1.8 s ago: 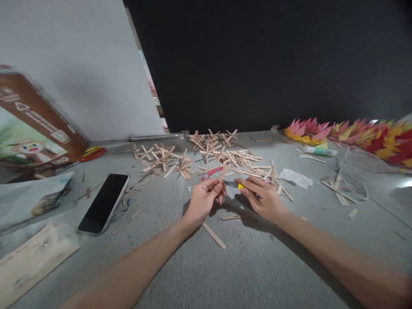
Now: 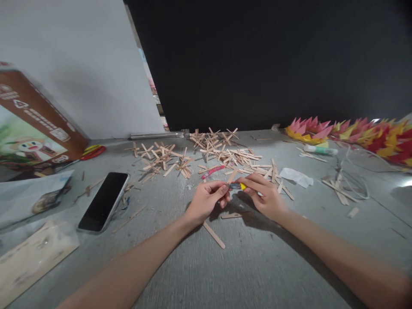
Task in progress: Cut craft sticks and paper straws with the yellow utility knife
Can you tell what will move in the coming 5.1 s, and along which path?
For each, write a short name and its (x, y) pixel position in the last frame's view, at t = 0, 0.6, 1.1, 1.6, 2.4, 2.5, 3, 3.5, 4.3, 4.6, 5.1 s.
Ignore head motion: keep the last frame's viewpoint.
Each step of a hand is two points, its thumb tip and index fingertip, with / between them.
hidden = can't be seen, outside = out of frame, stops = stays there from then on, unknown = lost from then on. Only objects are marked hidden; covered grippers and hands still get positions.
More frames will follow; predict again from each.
left hand: (230, 185)/(230, 195) (231, 187)/(230, 201) (231, 187)/(230, 202) (230, 187)/(229, 203) (231, 188)/(228, 204) (232, 189)/(229, 205) (230, 186)/(228, 203) (231, 187)/(228, 205) (233, 190)/(227, 206) stops

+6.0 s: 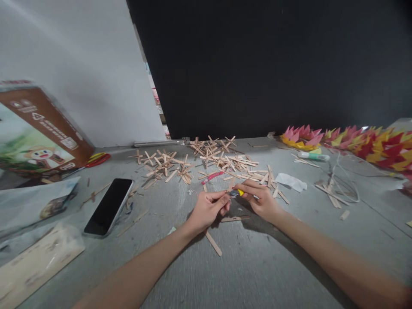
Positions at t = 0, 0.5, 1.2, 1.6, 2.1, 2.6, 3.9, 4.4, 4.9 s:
yellow utility knife: (241, 192) (242, 192) (242, 192) (242, 191) (247, 185) (241, 188) (238, 189) (237, 192) (236, 192)
short wooden craft stick: (230, 187) (231, 187) (231, 187) (230, 187) (224, 180) (220, 181) (214, 181) (218, 179) (219, 179)
left hand: (230, 194)/(228, 211) (231, 194)/(228, 211) (232, 195)/(228, 211) (231, 194)/(228, 210) (226, 187)/(227, 195) (225, 185)/(221, 181) (221, 183)/(217, 192) (224, 186)/(221, 194) (221, 188)/(226, 190)
right hand: (243, 192)/(232, 188) (244, 192)/(232, 188) (244, 192)/(232, 188) (244, 192)/(233, 188) (249, 186)/(239, 181) (242, 190)/(233, 185) (240, 192)/(232, 186) stops

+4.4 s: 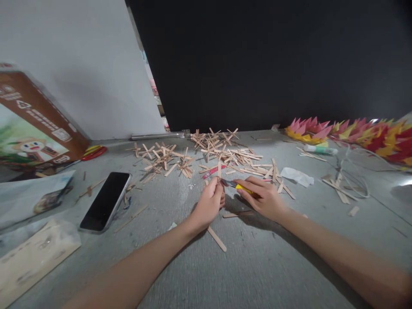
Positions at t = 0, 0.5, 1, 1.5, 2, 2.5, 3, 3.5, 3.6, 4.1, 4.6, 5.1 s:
yellow utility knife: (240, 187) (239, 187) (240, 186) (240, 186) (246, 180) (243, 183) (245, 181) (249, 180) (249, 179) (251, 180) (249, 192) (250, 190)
short wooden craft stick: (220, 173) (221, 173) (221, 173) (222, 173) (225, 175) (225, 175) (224, 175) (227, 174) (227, 174) (230, 180) (226, 186) (231, 197)
left hand: (227, 180)/(223, 189) (223, 182)/(228, 184) (223, 182)/(223, 192) (225, 179)/(218, 192) (228, 183)/(223, 193) (227, 182)/(223, 190) (226, 181)/(226, 188) (228, 183)/(232, 182) (229, 183)/(229, 180) (230, 184)/(226, 190) (229, 182)/(226, 190) (229, 189)/(227, 195)
right hand: (242, 191)/(234, 183) (240, 190)/(233, 183) (241, 189)/(235, 181) (240, 190)/(235, 181) (245, 183)/(239, 175) (243, 186)/(237, 178) (244, 184)/(239, 176) (247, 183)/(243, 177) (247, 182)/(244, 176) (248, 183)/(245, 173) (242, 194)/(242, 192) (242, 193)/(241, 181)

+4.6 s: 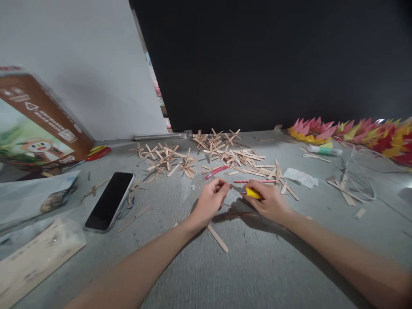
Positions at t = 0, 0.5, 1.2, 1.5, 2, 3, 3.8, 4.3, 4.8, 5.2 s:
yellow utility knife: (252, 193) (253, 191) (264, 204) (263, 211) (259, 211) (255, 215) stops
short wooden craft stick: (229, 186) (234, 198) (234, 206) (232, 208) (227, 211) stops
left hand: (232, 183)/(229, 190) (232, 190)/(230, 196) (240, 221)/(239, 201) (231, 219)/(236, 203) (232, 223)/(231, 208) (235, 226)/(230, 207) stops
right hand: (245, 194)/(244, 193) (245, 193)/(244, 182) (263, 209)/(251, 197) (263, 218)/(250, 212) (264, 214)/(250, 206) (261, 220)/(243, 209) (262, 223)/(240, 210) (265, 225)/(243, 212) (262, 221)/(245, 209) (262, 221)/(244, 208)

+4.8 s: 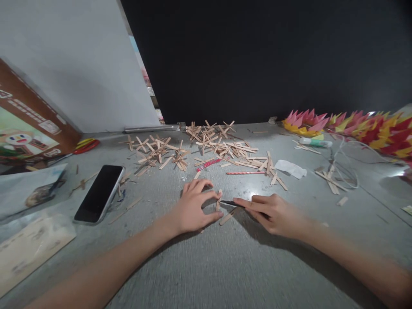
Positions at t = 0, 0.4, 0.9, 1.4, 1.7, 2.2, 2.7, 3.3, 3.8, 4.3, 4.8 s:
yellow utility knife: (245, 207) (245, 207) (244, 207) (243, 208) (244, 209) (245, 204) (242, 204) (242, 207) (242, 203) (239, 206) (236, 208)
short wooden craft stick: (218, 202) (218, 202) (218, 202) (218, 202) (217, 201) (217, 201) (217, 201) (215, 198) (214, 196) stops
left hand: (223, 215)/(220, 201) (223, 215)/(219, 201) (223, 215)/(219, 201) (223, 214)/(220, 201) (223, 213)/(218, 201) (222, 213)/(219, 201) (222, 215)/(222, 191) (220, 212)/(220, 188) (217, 208)/(218, 185) stops

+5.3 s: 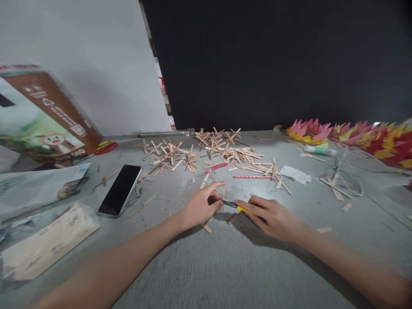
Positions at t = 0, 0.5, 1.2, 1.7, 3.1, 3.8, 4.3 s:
yellow utility knife: (243, 209) (243, 206) (227, 179) (227, 196) (230, 188) (232, 188) (233, 184)
short wooden craft stick: (222, 194) (216, 185) (212, 181) (213, 193) (211, 184) (214, 186) (205, 173)
left hand: (222, 201)/(227, 185) (215, 185)/(218, 174) (213, 188)/(220, 179) (222, 201)/(220, 176) (214, 185)/(215, 179) (218, 185)/(219, 188) (214, 180)/(209, 182)
right hand: (251, 215)/(235, 203) (251, 213)/(236, 202) (222, 181)/(221, 181) (226, 191)/(218, 192) (230, 188)/(218, 186) (223, 190)/(221, 188) (224, 186)/(225, 172)

